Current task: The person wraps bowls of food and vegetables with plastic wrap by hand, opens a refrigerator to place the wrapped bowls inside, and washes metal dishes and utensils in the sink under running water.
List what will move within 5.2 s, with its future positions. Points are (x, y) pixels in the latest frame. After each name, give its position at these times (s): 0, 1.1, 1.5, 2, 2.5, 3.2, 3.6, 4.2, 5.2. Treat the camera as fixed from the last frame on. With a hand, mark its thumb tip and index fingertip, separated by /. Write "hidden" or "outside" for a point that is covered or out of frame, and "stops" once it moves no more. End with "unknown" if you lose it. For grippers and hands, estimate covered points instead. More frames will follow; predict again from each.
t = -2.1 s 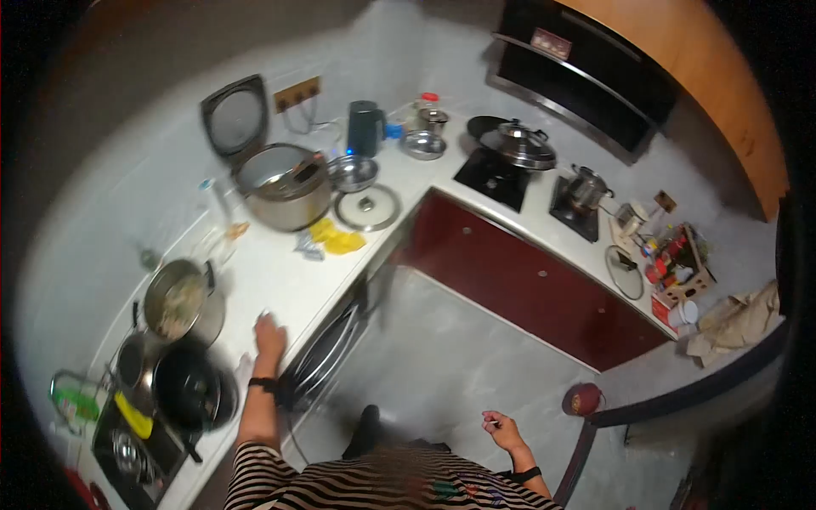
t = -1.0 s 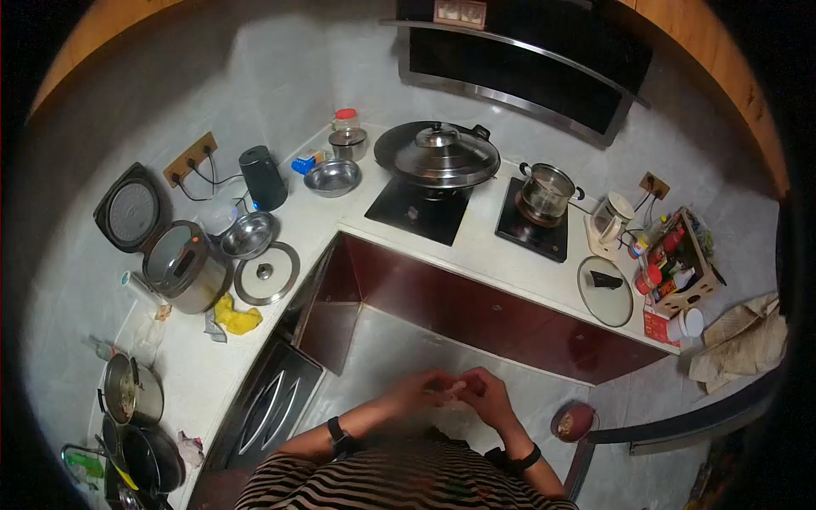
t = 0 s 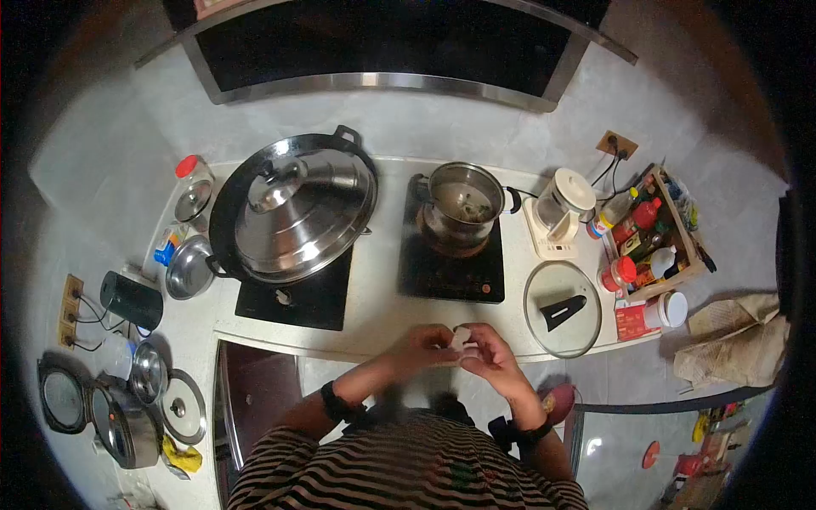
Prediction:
clear elastic plastic cover: (462, 338) (490, 245) (470, 206) (460, 193) (461, 186) (458, 195) (460, 190) (486, 213) (391, 388)
small steel soup pot with black handles: (463, 204) (463, 204) (463, 204) (463, 204) (463, 204) (463, 204) (459, 204) (484, 222) (399, 379)
left hand: (454, 354)/(449, 350) (450, 254)/(437, 259) (430, 192)/(417, 198) (426, 169)/(425, 163) (426, 158)/(428, 156) (422, 172)/(427, 167) (421, 177)/(415, 162) (441, 196)/(430, 187) (338, 418)/(322, 393)
right hand: (461, 356)/(466, 346) (528, 231)/(533, 235) (512, 201)/(521, 198) (493, 177)/(492, 172) (499, 176)/(495, 170) (489, 181)/(478, 177) (502, 181)/(496, 180) (542, 206)/(537, 209) (448, 333)/(438, 328)

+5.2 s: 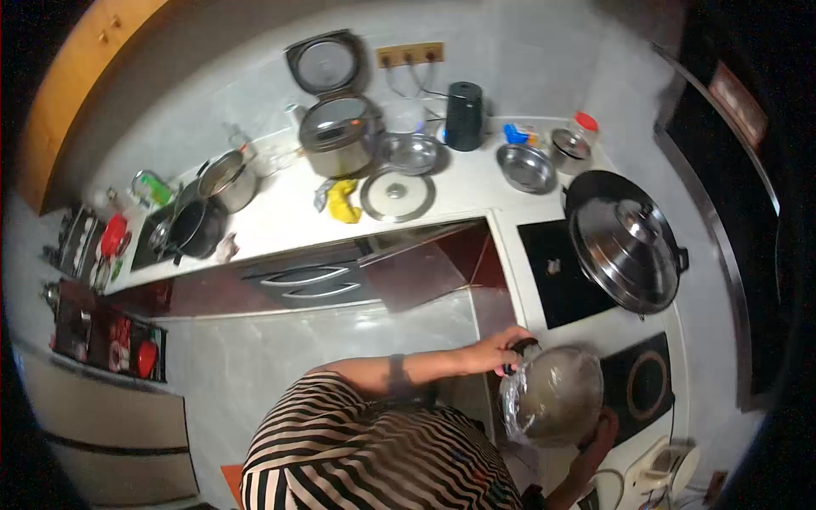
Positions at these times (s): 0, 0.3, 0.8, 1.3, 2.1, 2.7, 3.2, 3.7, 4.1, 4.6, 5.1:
clear elastic plastic cover: (552, 395) (441, 295) (276, 201) (254, 198) stops
small steel soup pot with black handles: (552, 398) (444, 298) (281, 206) (257, 203) stops
empty steel bowl: (411, 153) (411, 153) (411, 153) (411, 153) (418, 160) (533, 163) (492, 135) (410, 156) (256, 199) (143, 322) (127, 260)
empty steel bowl: (525, 167) (525, 167) (525, 167) (525, 167) (525, 167) (525, 167) (449, 171) (347, 184) (265, 201) (155, 327) (136, 256)
left hand: (519, 361)/(532, 338) (389, 263)/(394, 245) (243, 195)/(247, 188) (227, 194)/(230, 190) (222, 230)/(214, 228) (249, 224)/(236, 220) (300, 257)/(294, 248) (263, 332)/(261, 326) (216, 405)/(213, 400) (194, 435)/(190, 434) (198, 442)/(200, 444)
right hand: (607, 420)/(605, 411) (506, 308)/(505, 297) (306, 194)/(311, 186) (272, 188)/(280, 180) (443, 172)/(447, 172) (551, 181)/(561, 191) (483, 163)/(489, 161) (394, 179)/(403, 179) (286, 219)/(292, 218) (169, 314)/(170, 315) (145, 265)/(146, 269)

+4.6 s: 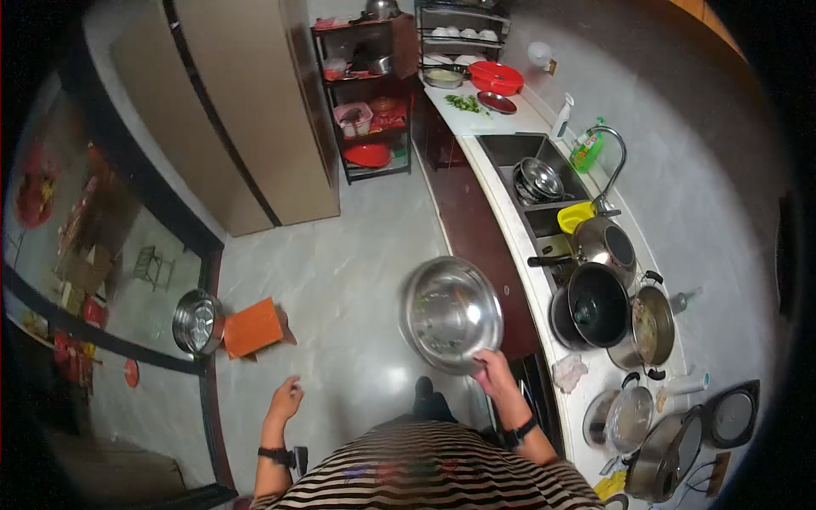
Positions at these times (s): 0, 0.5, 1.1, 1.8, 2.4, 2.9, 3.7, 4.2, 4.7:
empty steel bowl: (453, 315) (519, 177) (548, 176) (545, 178) (540, 165) stops
empty steel bowl: (446, 316) (518, 173) (543, 176) hidden hidden hidden hidden hidden hidden
steel bowl of chopped cabbage: (442, 78) (442, 78) (442, 78) (442, 78) (444, 81) (453, 83) (457, 87) (447, 81) (442, 79)
clear elastic plastic cover: hidden (442, 74) (442, 74) (442, 74) (444, 75) (452, 78) (456, 81) (448, 75) (456, 56)
left hand: (301, 391)/(298, 377) (290, 352)/(288, 347) (362, 142)/(364, 136) (429, 91)/(431, 87) (431, 82)/(427, 85) (436, 80)/(439, 83) (432, 92)/(434, 93) (449, 65)/(451, 63) (458, 57)/(463, 56)
right hand: (478, 352)/(476, 353) (514, 200)/(509, 202) (546, 183)/(543, 183) (532, 180)/(540, 182) (473, 95)/(477, 98) (458, 92)/(461, 95) (461, 86)/(464, 88) (457, 93)/(462, 96) (467, 82)/(468, 84)

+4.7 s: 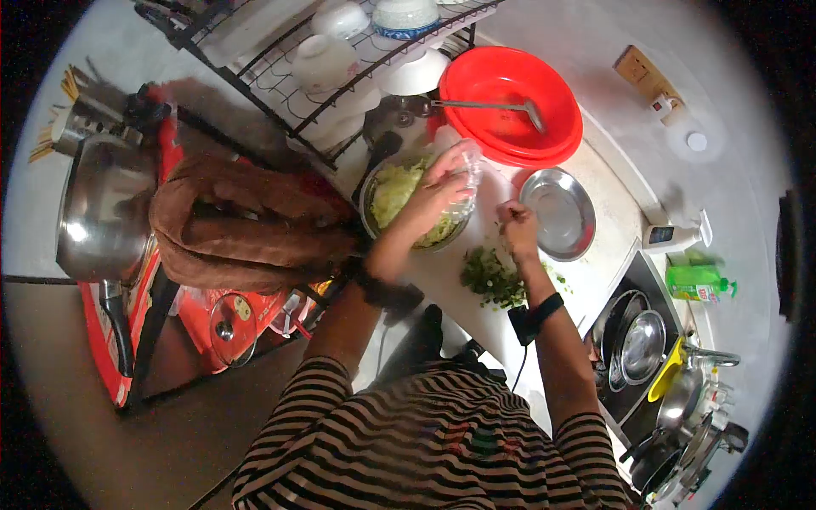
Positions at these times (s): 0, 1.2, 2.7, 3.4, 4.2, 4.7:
clear elastic plastic cover: (456, 168) (487, 167) (486, 179) stops
pile of chopped green herbs: (497, 277) (498, 267) (519, 265) (413, 218) (408, 224) (408, 224)
left hand: (468, 180)/(468, 145) (488, 196)/(493, 191) (523, 268)/(523, 250) (399, 199)/(401, 187) (392, 194)/(394, 185) (492, 258)/(488, 226)
right hand: (497, 209)/(497, 210) (533, 278)/(536, 266) (530, 260)/(526, 248) (417, 192)/(405, 193) (514, 228)/(514, 221) (543, 267)/(548, 251)

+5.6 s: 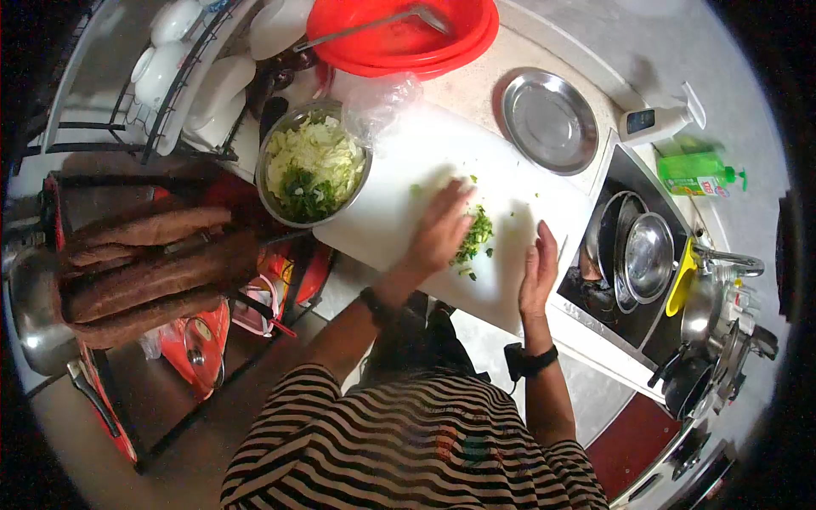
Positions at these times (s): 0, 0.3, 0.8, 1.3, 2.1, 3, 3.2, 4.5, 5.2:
left hand: (470, 221)/(467, 189) (455, 207)/(438, 171) (492, 275)/(504, 255) (484, 195)/(479, 193) (389, 204)/(395, 186) (464, 255)/(478, 240) (462, 255)/(471, 244) (382, 202)/(386, 194) (453, 256)/(460, 243)
right hand: (534, 246)/(543, 227) (534, 266)/(538, 250) (533, 268)/(536, 253) (546, 274)/(546, 262) (509, 209)/(505, 191) (533, 268)/(535, 253) (509, 267)/(514, 248) (504, 233)/(498, 216) (528, 261)/(528, 249)

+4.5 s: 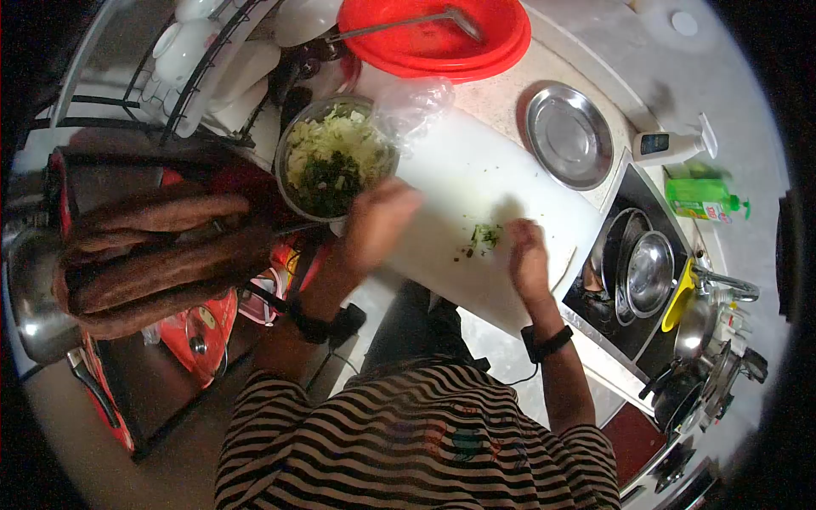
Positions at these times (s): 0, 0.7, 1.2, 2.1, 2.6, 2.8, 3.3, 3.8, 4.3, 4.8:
steel bowl of chopped cabbage: (335, 158) (335, 158) (335, 158) (333, 156) (398, 186) (436, 204) stops
clear elastic plastic cover: (413, 107) (413, 107) (413, 107) (414, 111) (490, 148) (530, 171) (556, 170) (532, 242) (522, 271) (514, 277)
pile of chopped green herbs: (330, 182) (330, 182) (330, 182) (321, 176) (404, 225) (444, 240) (454, 263) stops
left hand: (411, 204)/(415, 197) (469, 261)/(477, 248) (481, 269)/(482, 264) (349, 196)/(350, 173) (389, 206)/(396, 188) (435, 217)/(448, 198) (479, 222)/(484, 206) (493, 227)/(501, 212) (481, 273)/(493, 261) (462, 230)/(480, 221)
right hand: (519, 241)/(514, 225) (540, 270)/(540, 258) (521, 282)/(519, 269) (392, 145)/(400, 141) (475, 193)/(476, 177) (508, 212)/(512, 201) (569, 217)/(572, 198) (541, 227)/(537, 205) (548, 242)/(536, 229) (558, 262)/(550, 259)

